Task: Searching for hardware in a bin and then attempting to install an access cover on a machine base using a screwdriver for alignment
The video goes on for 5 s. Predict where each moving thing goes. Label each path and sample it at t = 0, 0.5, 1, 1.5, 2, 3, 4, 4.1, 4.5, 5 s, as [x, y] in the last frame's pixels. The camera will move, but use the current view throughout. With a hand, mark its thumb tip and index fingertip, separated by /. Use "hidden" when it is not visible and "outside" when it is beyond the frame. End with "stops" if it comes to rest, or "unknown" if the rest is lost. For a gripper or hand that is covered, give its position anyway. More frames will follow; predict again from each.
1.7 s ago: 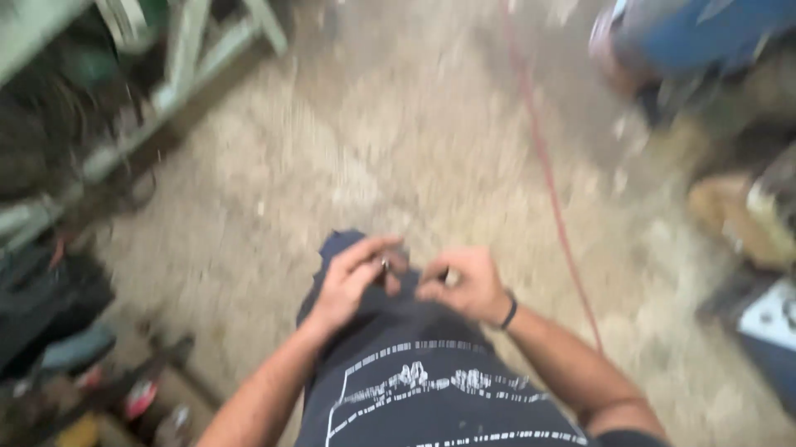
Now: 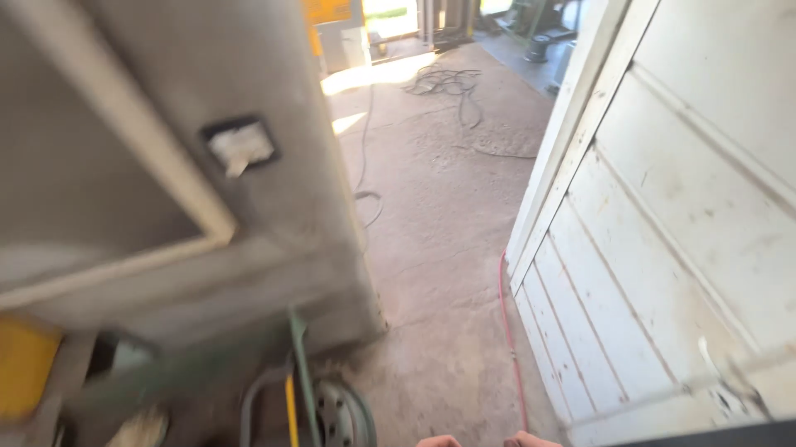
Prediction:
gray oval access cover: hidden hidden hidden hidden hidden hidden [642, 38] [642, 38] [642, 38] [617, 71]

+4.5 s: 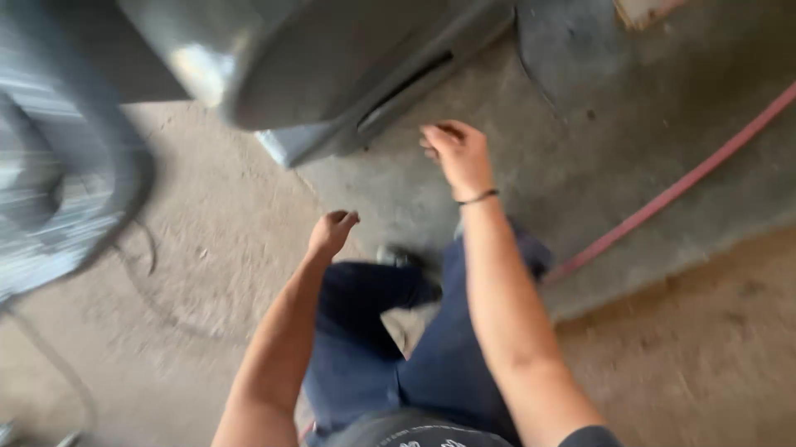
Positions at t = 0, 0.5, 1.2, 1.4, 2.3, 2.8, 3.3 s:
gray oval access cover: [404, 103] [383, 117] [376, 127] stops
left hand: [360, 214]/[356, 221] [371, 142]/[370, 138] [352, 149]/[341, 161] [351, 152]/[341, 163] [346, 153]/[338, 163] [342, 154]/[336, 165] [337, 155]/[331, 165]
right hand: [422, 133]/[426, 133] [367, 124]/[369, 123] [363, 127]/[364, 129] [364, 128]/[365, 133] [364, 131]/[362, 138] [363, 129]/[364, 132] [365, 127]/[365, 129]

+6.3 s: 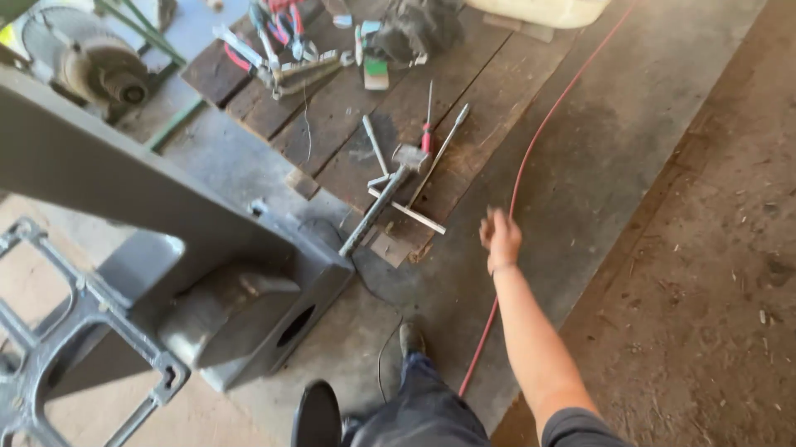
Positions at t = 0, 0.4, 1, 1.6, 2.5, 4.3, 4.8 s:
gray oval access cover: hidden outside outside outside [309, 418] hidden hidden
red-handled screwdriver: [428, 124] [428, 124] [421, 106] [453, 343] [464, 415] [477, 386] [480, 378]
right hand: [497, 208]/[491, 212] [472, 232]/[467, 237] [419, 116]/[437, 126] [434, 357]/[440, 359] [459, 426]/[463, 438] [475, 400]/[482, 396] [476, 392]/[485, 388]

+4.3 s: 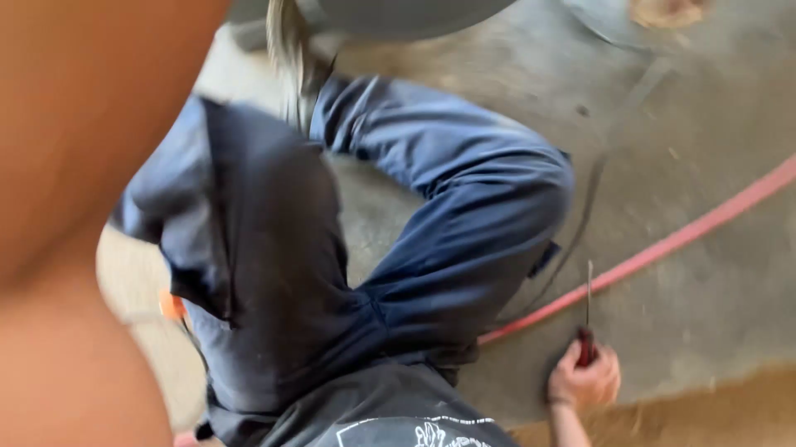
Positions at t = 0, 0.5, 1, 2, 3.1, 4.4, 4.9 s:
red-handled screwdriver: [587, 325] [604, 317] [593, 330] [600, 297] hidden hidden hidden
right hand: [577, 343]/[598, 345] [592, 332]/[619, 337] [533, 308]/[554, 293] [521, 285]/[529, 269] outside outside outside

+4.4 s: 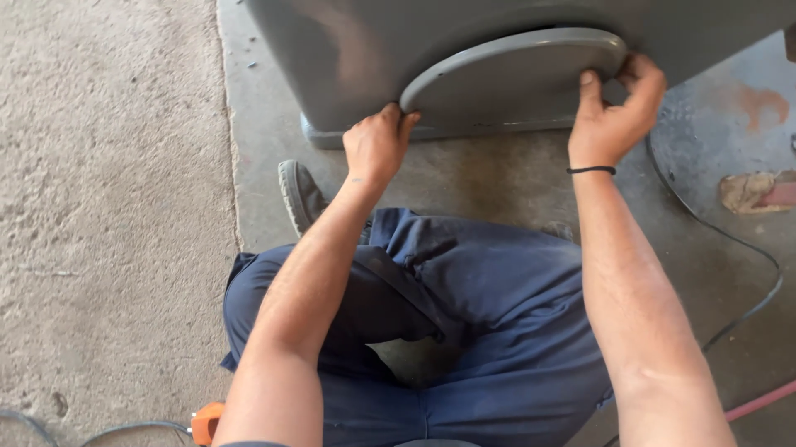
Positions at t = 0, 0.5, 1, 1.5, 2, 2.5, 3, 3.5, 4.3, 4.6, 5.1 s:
gray oval access cover: [512, 82] [520, 75] [519, 81] [476, 107] [457, 109] [458, 109] [461, 119] [504, 141] [524, 125] [519, 118] [526, 103]
small metal screw: hidden hidden hidden hidden hidden [566, 99] [557, 92] [640, 96] [642, 85] [638, 82] [636, 77]
left hand: [415, 115]/[394, 127] [424, 120]/[408, 141] [440, 154]/[455, 144] [472, 119]/[488, 104] [458, 120]/[474, 101] [367, 133]/[360, 142] [399, 153]/[380, 157] [438, 164]/[407, 175] [455, 160]/[421, 172] [446, 157]/[425, 172] [445, 130]/[430, 144]
right hand: [589, 74]/[625, 63] [573, 85]/[636, 56] [578, 89]/[638, 55] [494, 128]/[499, 99] [466, 142]/[470, 133] [569, 109]/[571, 100] [563, 99]/[561, 90] [647, 101]/[648, 92] [648, 100]/[648, 89] [645, 95]/[644, 88] [637, 85]/[640, 78]

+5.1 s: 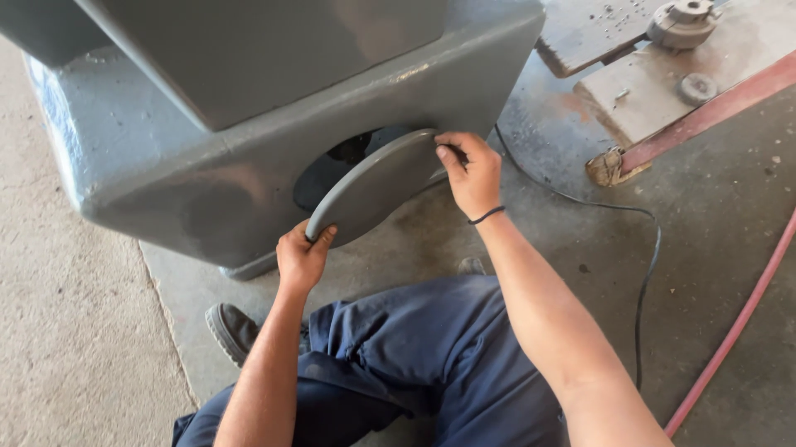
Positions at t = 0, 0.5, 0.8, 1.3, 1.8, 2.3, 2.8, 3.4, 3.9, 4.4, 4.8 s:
left hand: [329, 229]/[322, 245] [328, 223]/[319, 238] [324, 227]/[317, 230] [324, 217]/[317, 220] [323, 223]/[316, 227] [323, 224]/[315, 232] [329, 226]/[323, 240] [326, 222]/[321, 237] [325, 219]/[321, 232] stops
right hand: [441, 145]/[439, 141] [438, 137]/[435, 132] [437, 144]/[440, 137] [433, 135]/[439, 132] [429, 137]/[433, 134] [429, 139]/[432, 136] [434, 136]/[438, 130] [431, 138]/[438, 136] [433, 133]/[437, 142] [437, 126]/[424, 144] [434, 122]/[415, 144]

